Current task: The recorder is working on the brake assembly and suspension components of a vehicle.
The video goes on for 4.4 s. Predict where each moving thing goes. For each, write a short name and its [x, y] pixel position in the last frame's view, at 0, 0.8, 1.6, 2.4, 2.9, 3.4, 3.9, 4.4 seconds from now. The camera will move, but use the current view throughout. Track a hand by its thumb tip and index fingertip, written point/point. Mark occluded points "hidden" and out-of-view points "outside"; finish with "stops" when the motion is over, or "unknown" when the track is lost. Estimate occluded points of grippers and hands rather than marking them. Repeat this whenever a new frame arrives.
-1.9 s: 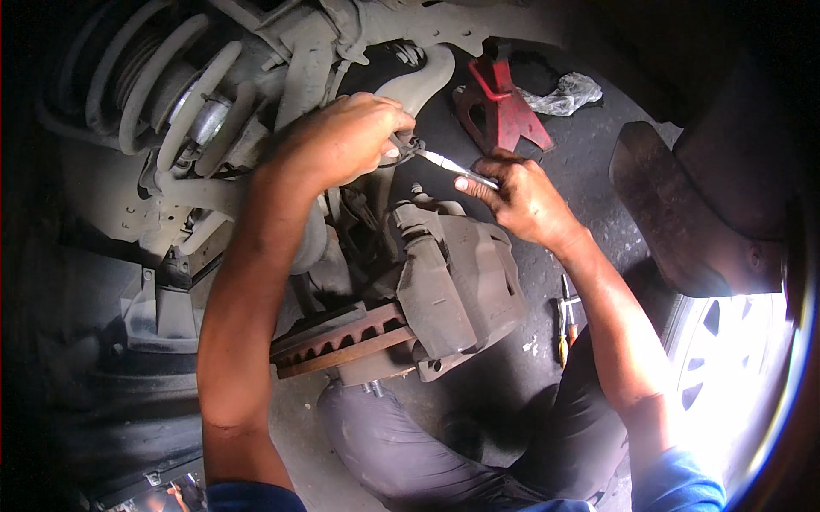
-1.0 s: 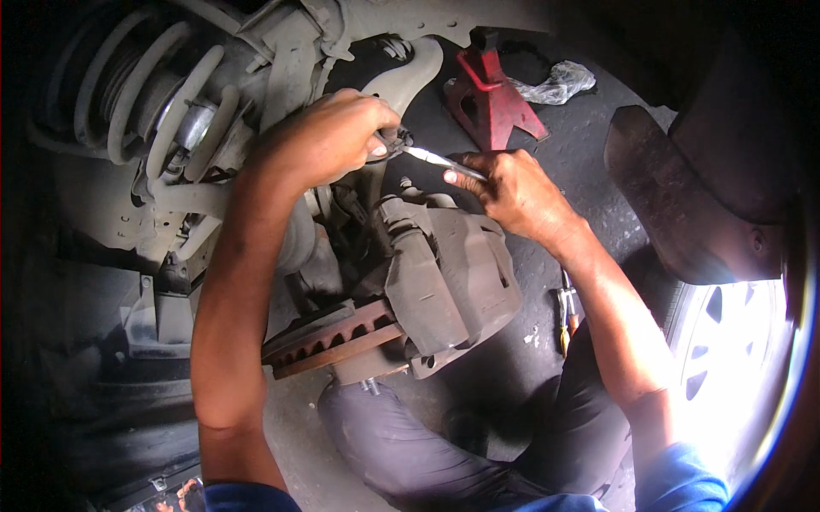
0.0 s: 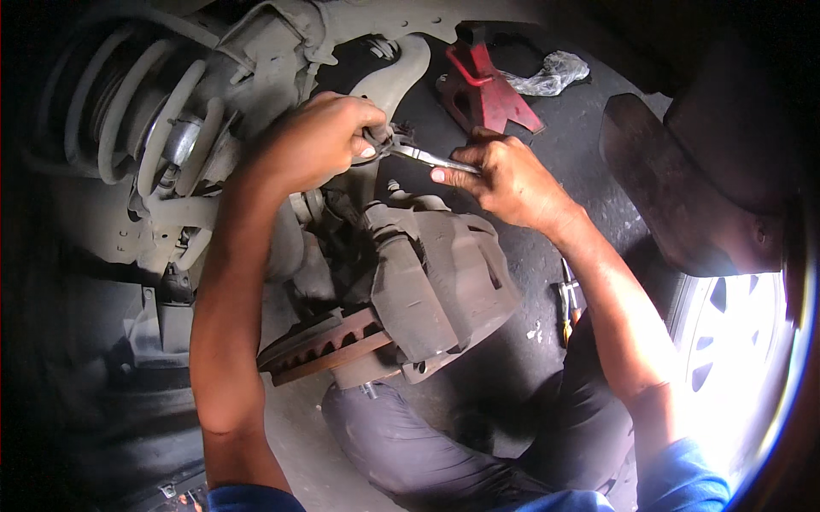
metal pliers: [433, 160] [436, 146] [440, 115] [427, 124] [487, 120] [464, 79] [448, 95] [436, 145]
grey sensor cable with metal bracket: [378, 145] [409, 119] [418, 107] [405, 125] [415, 134] [423, 92] [390, 66] [385, 53]
left hand: [363, 146]/[371, 129] [373, 161]/[402, 119] [388, 149]/[391, 136] [382, 149]/[373, 149] [380, 133]/[375, 131] [421, 136]/[408, 136] [395, 95]/[398, 91] [383, 89]/[383, 84]
right hand: [435, 178]/[451, 168] [436, 162]/[446, 151] [433, 114]/[424, 126] [404, 139]/[405, 143] [462, 133]/[467, 140] [430, 70]/[428, 90] [428, 109]/[430, 116] [452, 171]/[462, 157]

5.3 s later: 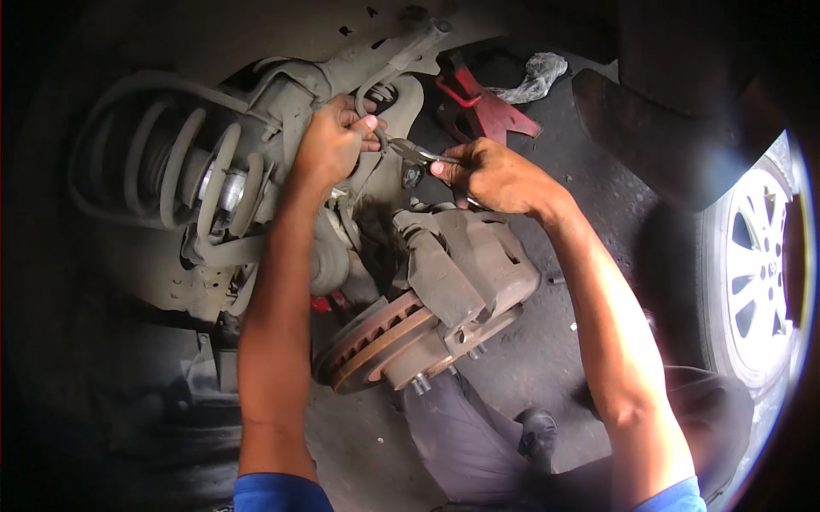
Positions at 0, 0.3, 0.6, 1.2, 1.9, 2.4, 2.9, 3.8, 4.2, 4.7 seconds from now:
metal pliers: [433, 160] [426, 159] [425, 158] [421, 160] [421, 159] [422, 157] [419, 155] [435, 153] [422, 136] [426, 107]
grey sensor cable with metal bracket: [364, 88] [360, 90] [360, 89] [365, 91] [367, 90] [372, 88] [410, 96] [415, 107] [406, 106] [403, 106]
left hand: [374, 116]/[372, 108] [372, 116]/[370, 109] [372, 116]/[369, 110] [373, 121]/[368, 116] [375, 118]/[371, 115] [380, 116]/[372, 112] [384, 145]/[379, 128] [383, 144]/[382, 131] [374, 139]/[378, 127] [399, 154]/[397, 147]
right hand: [428, 167]/[439, 174] [422, 166]/[433, 176] [424, 160]/[433, 180] [424, 165]/[431, 175] [423, 164]/[431, 175] [413, 169]/[446, 190] [413, 162]/[445, 192] [434, 157]/[444, 183] [422, 130]/[433, 166] [417, 104]/[414, 124]

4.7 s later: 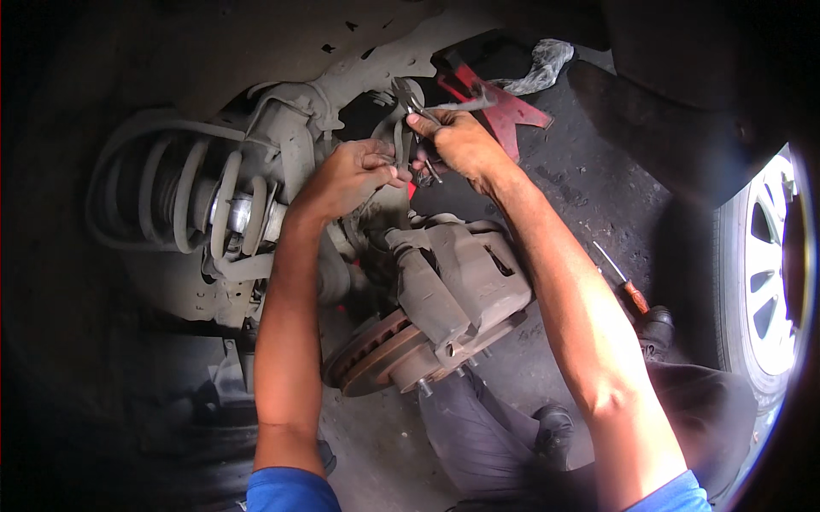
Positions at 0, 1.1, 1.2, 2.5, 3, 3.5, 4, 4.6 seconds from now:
metal pliers: [420, 115] [426, 165] [426, 165] [424, 165] [415, 139] [404, 139] [414, 123] [413, 122]
grey sensor cable with metal bracket: [397, 116] [361, 101] [362, 102] [359, 100] [362, 103] [392, 144] [398, 127] [397, 129]
left hand: [397, 166]/[397, 157] [372, 126]/[372, 140] [373, 125]/[374, 140] [373, 122]/[367, 140] [374, 128]/[371, 141] [395, 154]/[392, 141] [396, 169]/[392, 151] [397, 174]/[397, 154]
right hand: [410, 114]/[410, 133] [424, 172]/[444, 182] [425, 171]/[445, 181] [421, 176]/[448, 172] [413, 152]/[427, 160] [392, 162]/[395, 154] [400, 142]/[400, 136] [404, 147]/[409, 130]

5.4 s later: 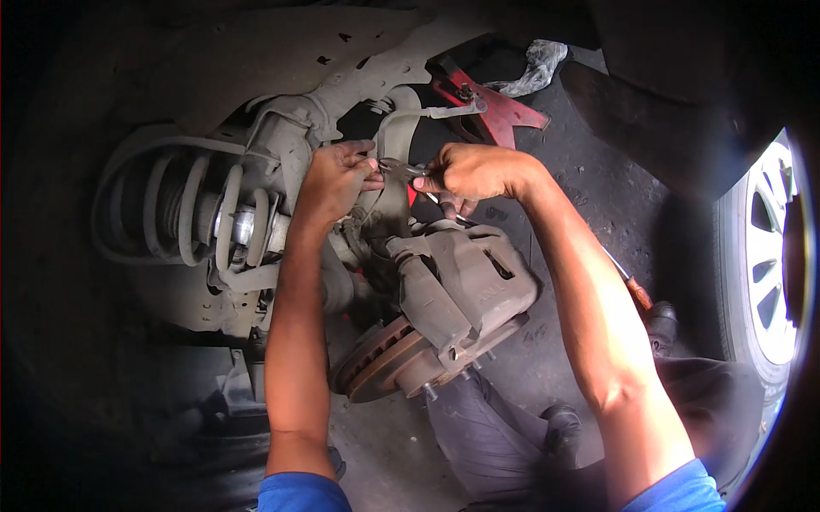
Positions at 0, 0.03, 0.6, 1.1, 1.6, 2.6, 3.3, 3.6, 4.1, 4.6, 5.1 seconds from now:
grey sensor cable with metal bracket: [395, 115] [395, 115] [396, 117] [398, 114] [414, 125] [407, 128] [358, 109] stops
left hand: [376, 160]/[373, 148] [376, 160]/[373, 148] [376, 164]/[373, 151] [371, 160]/[373, 152] [376, 153]/[377, 149] [393, 163]/[380, 155] [368, 141]/[362, 140] stops
right hand: [406, 182]/[438, 201] [408, 180]/[439, 200] [416, 175]/[448, 197] [412, 176]/[451, 207] [417, 185]/[458, 203] [400, 150]/[417, 157] [406, 171]/[437, 188] [410, 181]/[445, 202] [405, 178]/[445, 200] [404, 172]/[444, 199] [409, 181]/[439, 195]

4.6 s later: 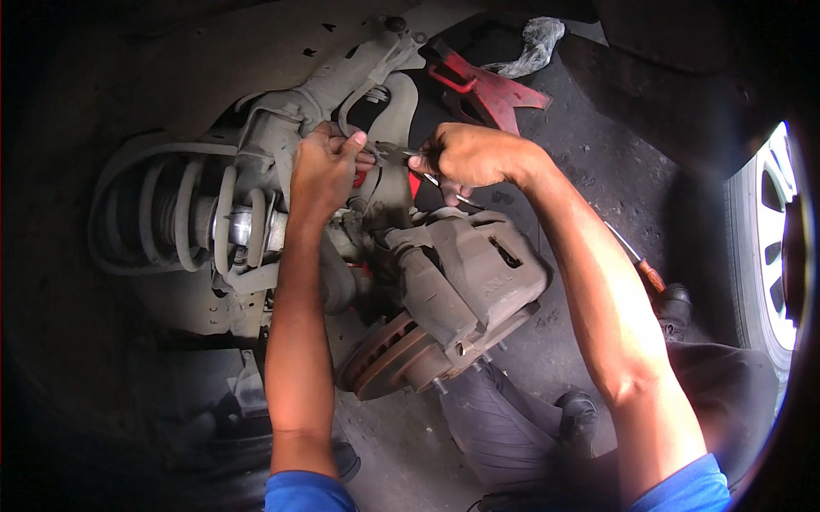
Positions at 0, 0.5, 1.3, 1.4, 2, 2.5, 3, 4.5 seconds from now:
right hand: [401, 160]/[444, 185] [406, 169]/[439, 181] [398, 172]/[441, 178] [400, 174]/[443, 181] [409, 194]/[432, 185] [401, 181]/[418, 186] [409, 171]/[416, 178] [396, 175]/[430, 186]

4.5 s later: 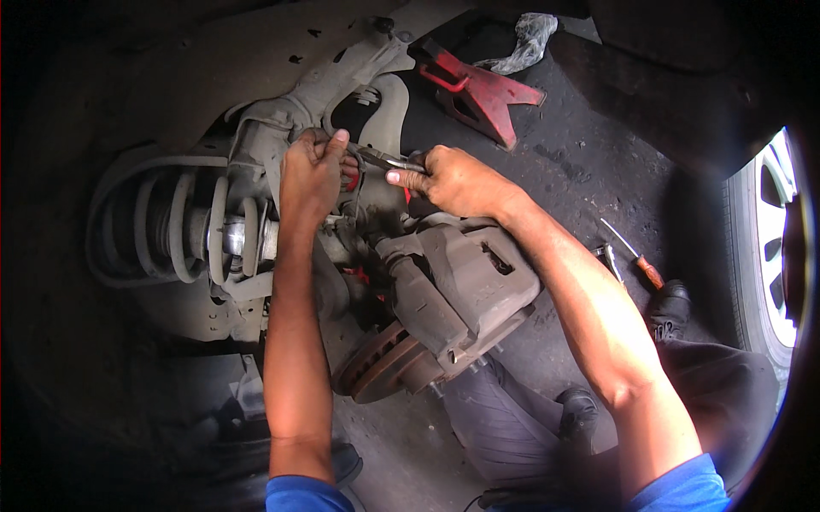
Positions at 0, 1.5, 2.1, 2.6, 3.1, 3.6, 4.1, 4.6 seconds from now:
right hand: [389, 181]/[425, 190] [388, 181]/[426, 184] [385, 175]/[421, 187] [392, 177]/[412, 179] [395, 177]/[417, 182] [390, 176]/[420, 184] [389, 181]/[410, 180] [399, 181]/[418, 184]

